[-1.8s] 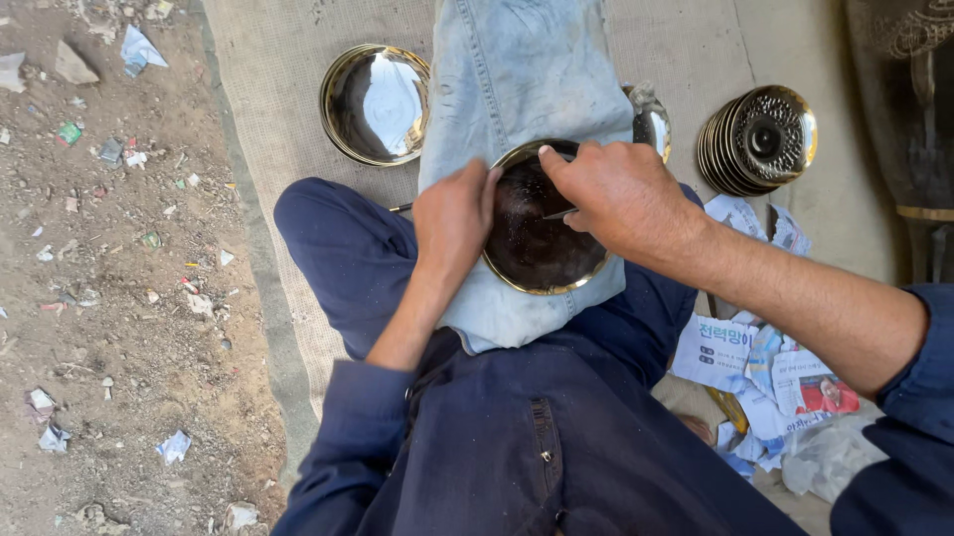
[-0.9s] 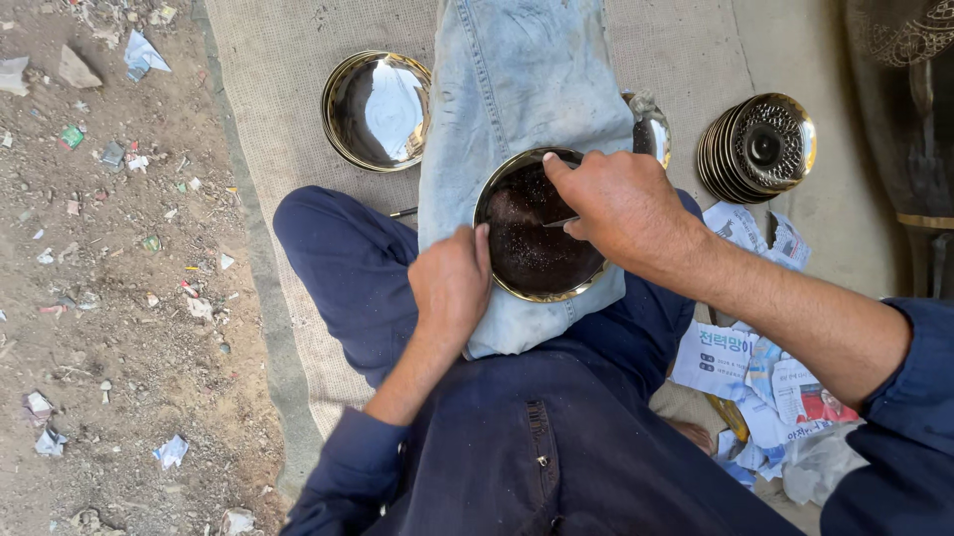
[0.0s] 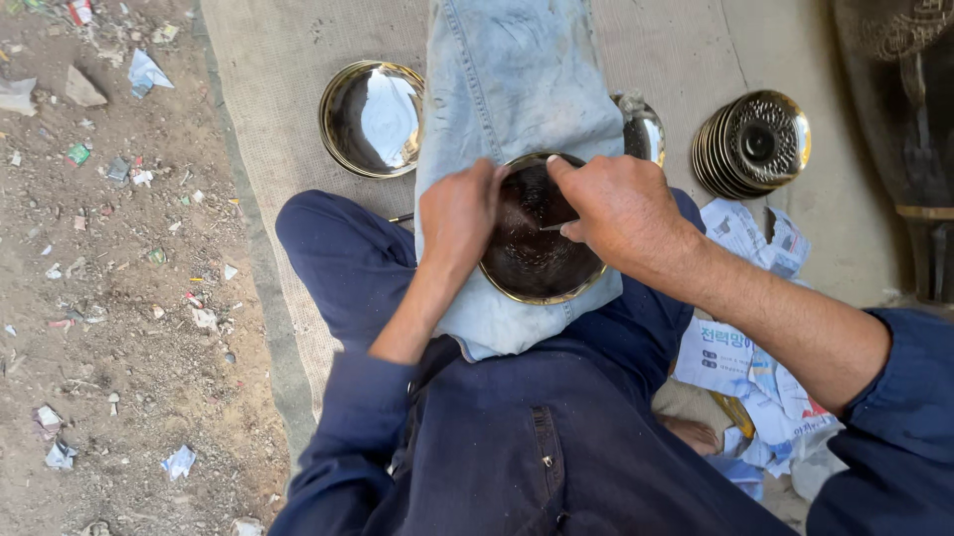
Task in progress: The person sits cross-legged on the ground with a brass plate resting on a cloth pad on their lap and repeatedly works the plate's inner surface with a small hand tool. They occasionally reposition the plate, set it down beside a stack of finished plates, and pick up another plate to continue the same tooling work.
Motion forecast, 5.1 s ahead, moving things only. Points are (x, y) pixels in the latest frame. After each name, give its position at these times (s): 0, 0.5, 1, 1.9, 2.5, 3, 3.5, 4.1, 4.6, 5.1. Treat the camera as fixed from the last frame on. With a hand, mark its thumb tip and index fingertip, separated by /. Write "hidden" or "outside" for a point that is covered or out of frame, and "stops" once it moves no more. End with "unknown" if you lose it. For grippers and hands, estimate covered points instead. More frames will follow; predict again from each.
brass plate: (543, 228) (547, 231) (549, 230) (553, 234) (551, 231) (346, 115) (379, 114) stops
brass plate: (639, 134) (639, 134) (639, 134) (639, 134) (639, 134) (639, 134) (633, 143) (693, 133) (610, 188) (548, 218)
metal divider tool: (566, 225) (572, 229) (572, 229) (575, 231) (654, 246) (637, 341) stops
left hand: (506, 164)/(487, 179) (523, 163)/(498, 174) (509, 188)/(480, 199) (488, 222)/(475, 246) (494, 231)/(485, 256) (315, 157)/(340, 172) (378, 166)/(365, 195) (382, 242)/(372, 242) (432, 229)/(422, 214) (549, 264)/(514, 189)
right hand: (569, 233)/(557, 157) (572, 237)/(561, 161) (572, 238)/(565, 162) (572, 242)/(579, 172) (618, 262)/(654, 207) (623, 345)/(645, 329) (650, 151)/(671, 157) (734, 133)/(728, 129) (689, 157)/(672, 164) (670, 306)/(685, 289)

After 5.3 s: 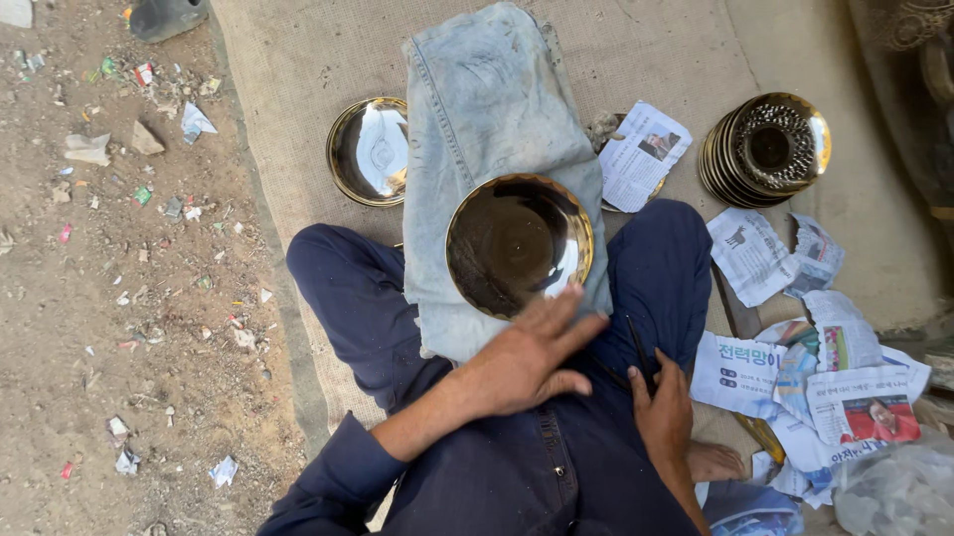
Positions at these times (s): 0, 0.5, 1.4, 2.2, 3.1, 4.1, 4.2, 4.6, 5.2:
metal divider tool: (641, 357) (693, 289) (553, 273) (546, 266) (550, 251) (495, 223) (488, 227) (481, 220) (509, 218)
left hand: (590, 385)/(597, 305) (498, 259)/(446, 200) (524, 262)/(461, 197) (524, 260)/(462, 196) (517, 256)/(460, 197) (504, 278)/(446, 234) (504, 280)/(453, 239) (503, 276)/(452, 235) (527, 256)/(447, 205)
right hand: (634, 365)/(661, 348) (678, 293)/(699, 268) (548, 287)/(554, 213) (544, 282)/(546, 207) (547, 265)/(549, 187) (533, 248)/(479, 213) (523, 247)/(470, 220) (515, 241)/(466, 218) (542, 256)/(497, 208)

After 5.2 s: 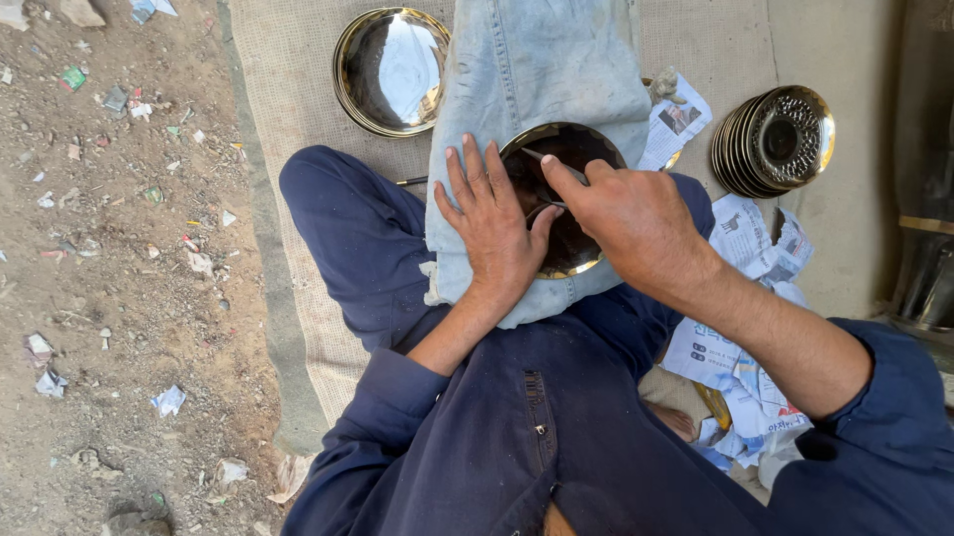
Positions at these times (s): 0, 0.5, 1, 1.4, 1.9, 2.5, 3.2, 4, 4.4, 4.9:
metal divider tool: (563, 168) (567, 173) (555, 170) (534, 176) (533, 176) (590, 207) (573, 210) (544, 174) (515, 183) (532, 173)
left hand: (556, 212)/(487, 144) (554, 213)/(488, 147) (556, 217)/(486, 149) (544, 224)/(465, 159) (546, 223)/(466, 158) (545, 223)/(469, 160) (553, 230)/(522, 171) (554, 217)/(567, 200) (545, 224)/(549, 214) (560, 210)/(563, 201)
right hand: (585, 214)/(552, 155) (587, 222)/(559, 160) (584, 204)/(542, 158) (555, 205)/(518, 171) (553, 210)/(518, 170) (585, 220)/(598, 140) (581, 228)/(586, 134) (553, 167)/(594, 28) (501, 205)/(521, 126) (532, 174)/(540, 76)

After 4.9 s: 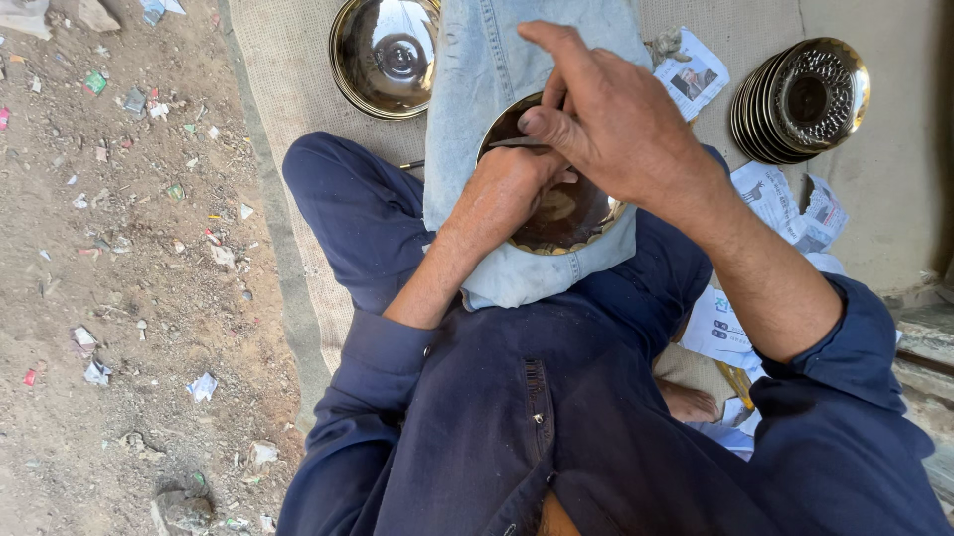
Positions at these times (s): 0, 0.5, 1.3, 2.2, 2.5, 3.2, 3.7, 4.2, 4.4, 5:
metal divider tool: (529, 143) (529, 139) (524, 149) (553, 129) (536, 138) (570, 167) (583, 169) (584, 172) stops
left hand: (560, 180)/(564, 171) (565, 176)/(571, 158) (548, 187)/(567, 178) (533, 188)/(541, 165) (485, 175)/(475, 167) (488, 165)/(478, 171) (499, 185)/(483, 207) (533, 106)/(511, 114) (502, 167)/(486, 186) (508, 146)/(490, 167)
right hand: (519, 138)/(526, 33) (538, 136)/(548, 22) (500, 79)/(497, 12) (585, 160)/(542, 119) (579, 145)/(514, 130) (581, 172)/(534, 109) (589, 177)/(564, 99) (592, 184)/(567, 101) (594, 184)/(581, 97) (592, 187)/(585, 102)

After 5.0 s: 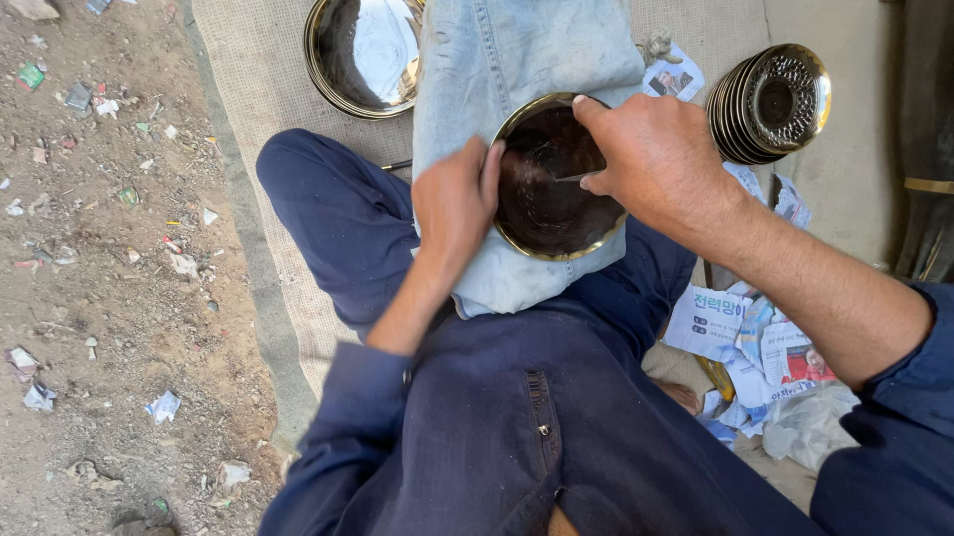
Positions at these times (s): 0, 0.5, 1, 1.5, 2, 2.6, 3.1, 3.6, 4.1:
brass plate: (560, 177) (556, 182) (557, 185) (555, 190) (558, 189) (554, 189) (553, 187) (560, 194) (541, 187)
metal divider tool: (583, 176) (582, 179) (583, 183) (583, 187) (580, 190) (579, 190) (579, 189) (591, 204) (676, 233)
left hand: (500, 146)/(480, 168) (534, 105)/(511, 114) (508, 148)/(483, 158) (488, 204)/(474, 230) (508, 138)/(486, 155) (523, 115)/(495, 130) (518, 137)/(486, 147) (491, 180)/(477, 210) (472, 164)/(456, 195)
right hand: (586, 187)/(579, 101) (584, 189)/(574, 106) (586, 195)/(576, 109) (581, 202)/(577, 116) (583, 200)/(581, 117) (581, 198)/(582, 114) (582, 200)/(579, 117) (591, 211)/(619, 140) (663, 240)/(678, 211)

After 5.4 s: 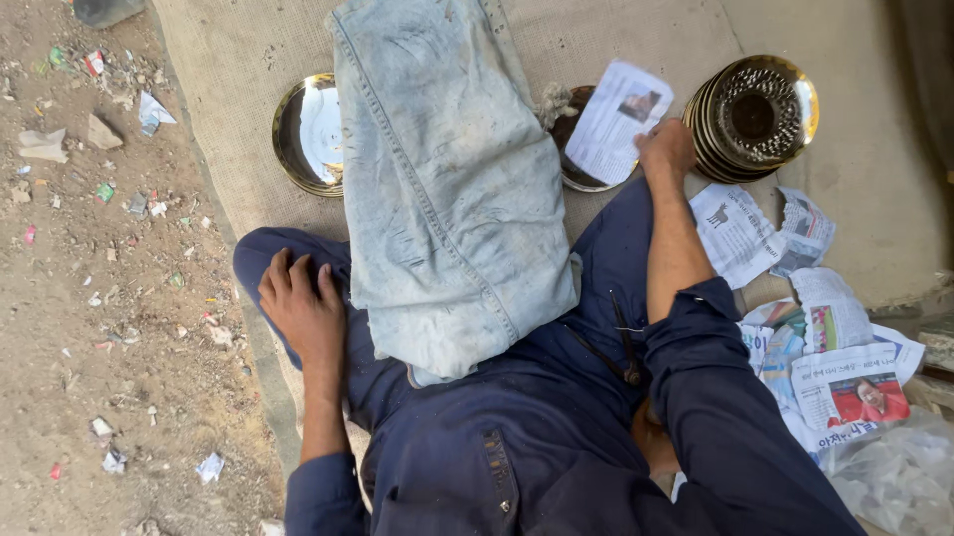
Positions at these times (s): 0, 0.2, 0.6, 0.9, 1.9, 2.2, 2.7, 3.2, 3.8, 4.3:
brass plate: (574, 141) (574, 141) (574, 141) (594, 139) (646, 132) (451, 245) (463, 241) (470, 239) (483, 236) (482, 236)
metal divider tool: (619, 342) (619, 342) (619, 342) (619, 342) (619, 342) (620, 342) (622, 342) (687, 313) (512, 267) (504, 267)
newspaper scrap with a portrait photo: (617, 122) (664, 114) (792, 302) stops
left hand: (324, 266)/(306, 257) (329, 256)/(312, 250) (334, 247)/(320, 245) (327, 280)/(276, 262) (318, 302)/(313, 282) (458, 276)/(406, 225) (503, 279)/(440, 203) (577, 388)/(583, 292) (481, 250)/(395, 188) (480, 249)/(391, 187)
right hand: (633, 127)/(650, 128) (690, 140)/(693, 132) (788, 316)/(882, 332) (631, 130)/(648, 135) (742, 160)/(701, 158) (569, 215)/(568, 192) (611, 349)/(630, 332) (715, 296)/(707, 291) (515, 282)/(509, 210) (505, 278)/(501, 205)

